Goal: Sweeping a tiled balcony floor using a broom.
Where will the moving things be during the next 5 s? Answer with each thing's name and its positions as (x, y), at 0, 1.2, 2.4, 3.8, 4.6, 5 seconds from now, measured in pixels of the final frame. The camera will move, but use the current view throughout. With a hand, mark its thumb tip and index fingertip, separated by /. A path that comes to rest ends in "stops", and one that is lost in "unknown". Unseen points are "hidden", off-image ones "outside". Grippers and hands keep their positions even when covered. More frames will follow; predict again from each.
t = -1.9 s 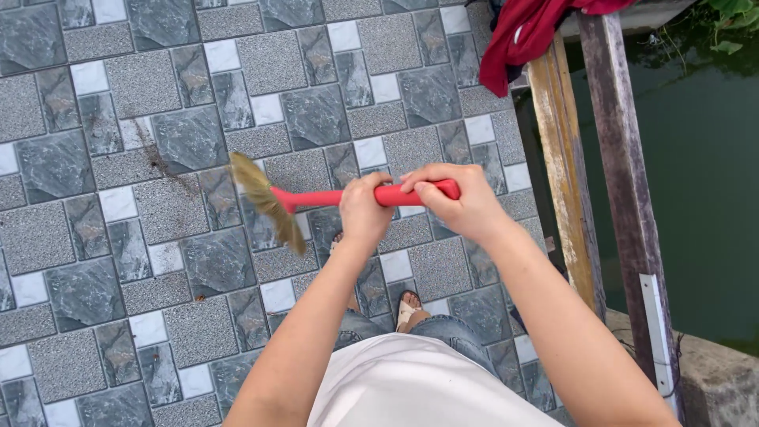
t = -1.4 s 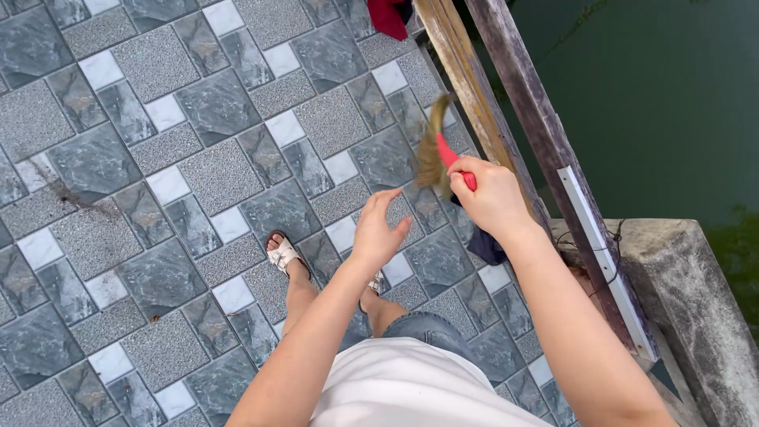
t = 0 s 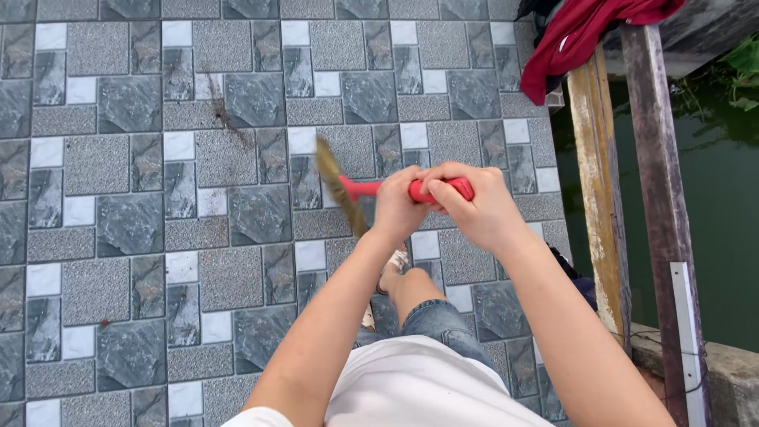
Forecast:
grass broom with red handle: (362, 190) (311, 27) (147, 70) (99, 45) (174, 4) (80, 3)
left hand: (440, 198)/(427, 180) (381, 35)/(373, 26) (247, 58)/(242, 46) (192, 33)/(187, 19) (238, 26)/(237, 25) (173, 28)/(172, 19)
right hand: (433, 187)/(424, 191) outside/(363, 3) outside/(220, 12) outside outside outside

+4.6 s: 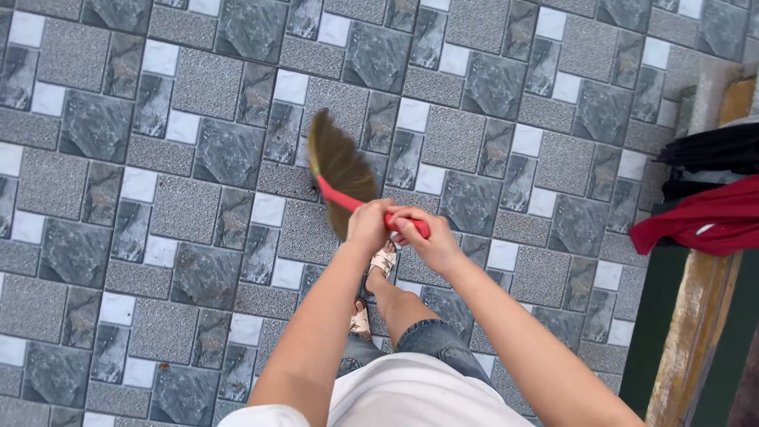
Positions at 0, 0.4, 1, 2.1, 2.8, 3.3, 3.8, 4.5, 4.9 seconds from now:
grass broom with red handle: (342, 198) (253, 205) (359, 156) (243, 172) (132, 262) (340, 255) (562, 311) (178, 347) (173, 322)
left hand: (396, 219)/(395, 214) (331, 213)/(332, 203) (403, 190)/(407, 181) (339, 178)/(340, 163) (229, 252)/(225, 243) (418, 281)/(425, 259) (392, 327)/(392, 303) (229, 353)/(219, 325) (283, 296)/(277, 269)
right hand: (401, 221)/(392, 218) (346, 203)/(336, 202) (373, 195)/(377, 183) (291, 164)/(294, 170) (205, 244)/(202, 246) (410, 306)/(411, 289) (539, 320)/(545, 318) (185, 416)/(188, 397) (236, 345)/(235, 334)

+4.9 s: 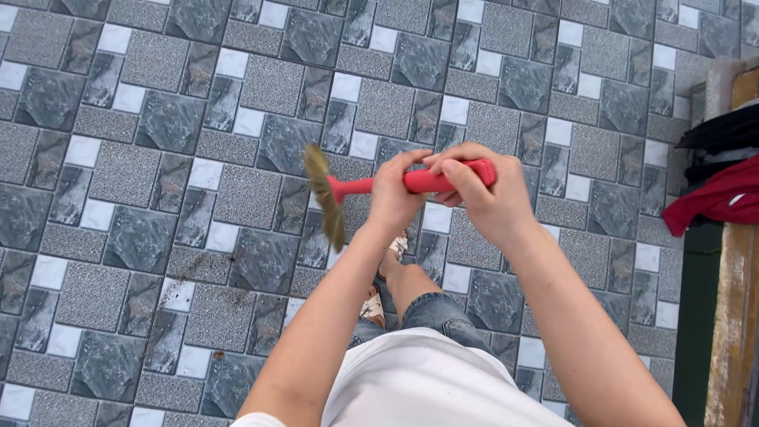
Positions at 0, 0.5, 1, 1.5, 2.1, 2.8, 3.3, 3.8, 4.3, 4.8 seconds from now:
grass broom with red handle: (355, 187) (413, 71) (254, 76) outside (164, 72) outside outside outside outside outside
left hand: (426, 187)/(429, 154) (442, 109)/(442, 100) (328, 91)/(325, 85) (413, 29)/(413, 19) (236, 94)/(233, 91) outside outside outside outside outside
right hand: (449, 163)/(437, 166) (423, 83)/(425, 77) (334, 48)/(329, 53) outside (208, 42)/(208, 48) outside outside outside outside outside

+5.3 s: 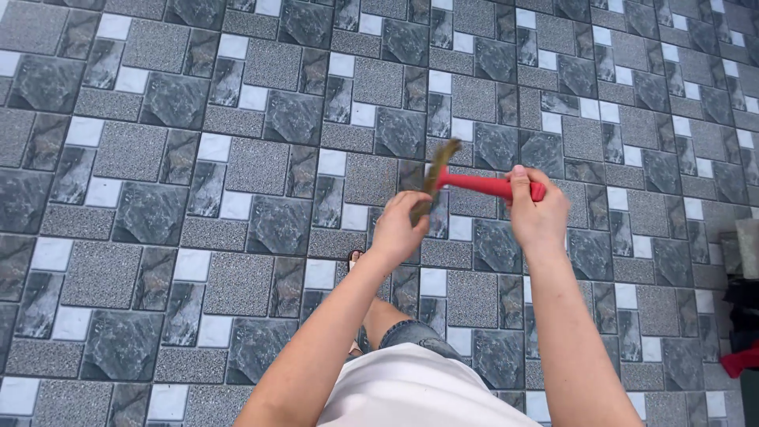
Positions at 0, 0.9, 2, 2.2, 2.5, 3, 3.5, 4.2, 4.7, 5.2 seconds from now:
grass broom with red handle: (467, 181) (220, 179) (130, 207) (81, 304) outside (27, 134) (30, 203) outside outside outside
left hand: (425, 219)/(427, 199) (243, 225)/(229, 205) (196, 199)/(195, 192) (159, 270)/(159, 262) (85, 312)/(75, 303) (139, 122)/(124, 105) (116, 186)/(116, 180) (81, 36)/(75, 26) (29, 111)/(30, 108) outside
right hand: (516, 168)/(509, 178) (213, 203)/(226, 201) (138, 203)/(151, 197) (120, 260)/(128, 263) (35, 288)/(46, 298) (23, 91)/(50, 99) (64, 160)/(69, 165) outside outside outside

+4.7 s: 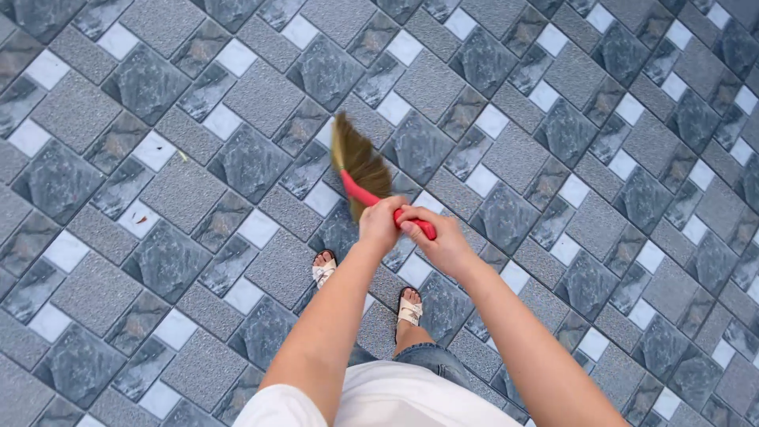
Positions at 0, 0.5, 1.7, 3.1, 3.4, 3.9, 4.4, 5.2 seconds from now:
grass broom with red handle: (361, 193) (163, 250) (381, 267) (214, 329) (249, 240) (366, 102) (163, 180) (244, 11)
left hand: (405, 216)/(405, 211) (249, 223)/(249, 211) (430, 272)/(432, 263) (289, 297)/(290, 283) (342, 208)/(342, 191) (399, 136)/(403, 124) (238, 179)/(239, 174) (304, 67)/(307, 57)
right hand: (407, 223)/(405, 216) (245, 195)/(243, 198) (453, 282)/(445, 277) (293, 290)/(289, 288) (347, 191)/(343, 193) (373, 134)/(377, 122) (230, 151)/(224, 151) (255, 32)/(262, 26)

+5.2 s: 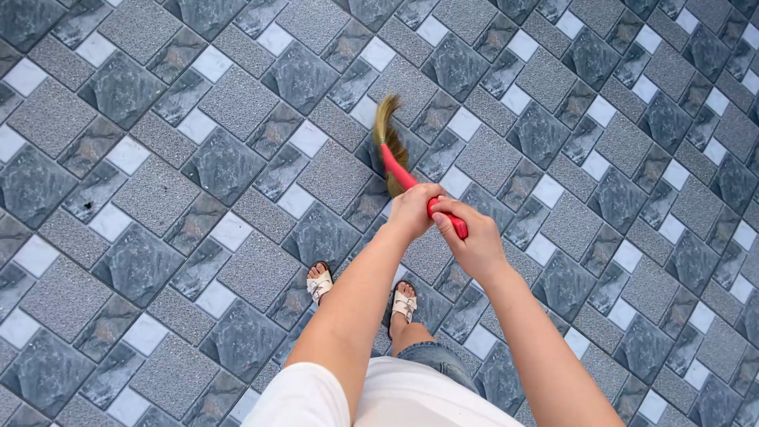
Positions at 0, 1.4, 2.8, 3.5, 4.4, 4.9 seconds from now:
grass broom with red handle: (400, 173) (313, 54) outside outside outside outside
left hand: (440, 208)/(442, 199) (366, 91)/(368, 85) (228, 39)/(231, 35) outside outside outside
right hand: (436, 217)/(437, 205) (347, 58)/(351, 57) outside outside outside outside

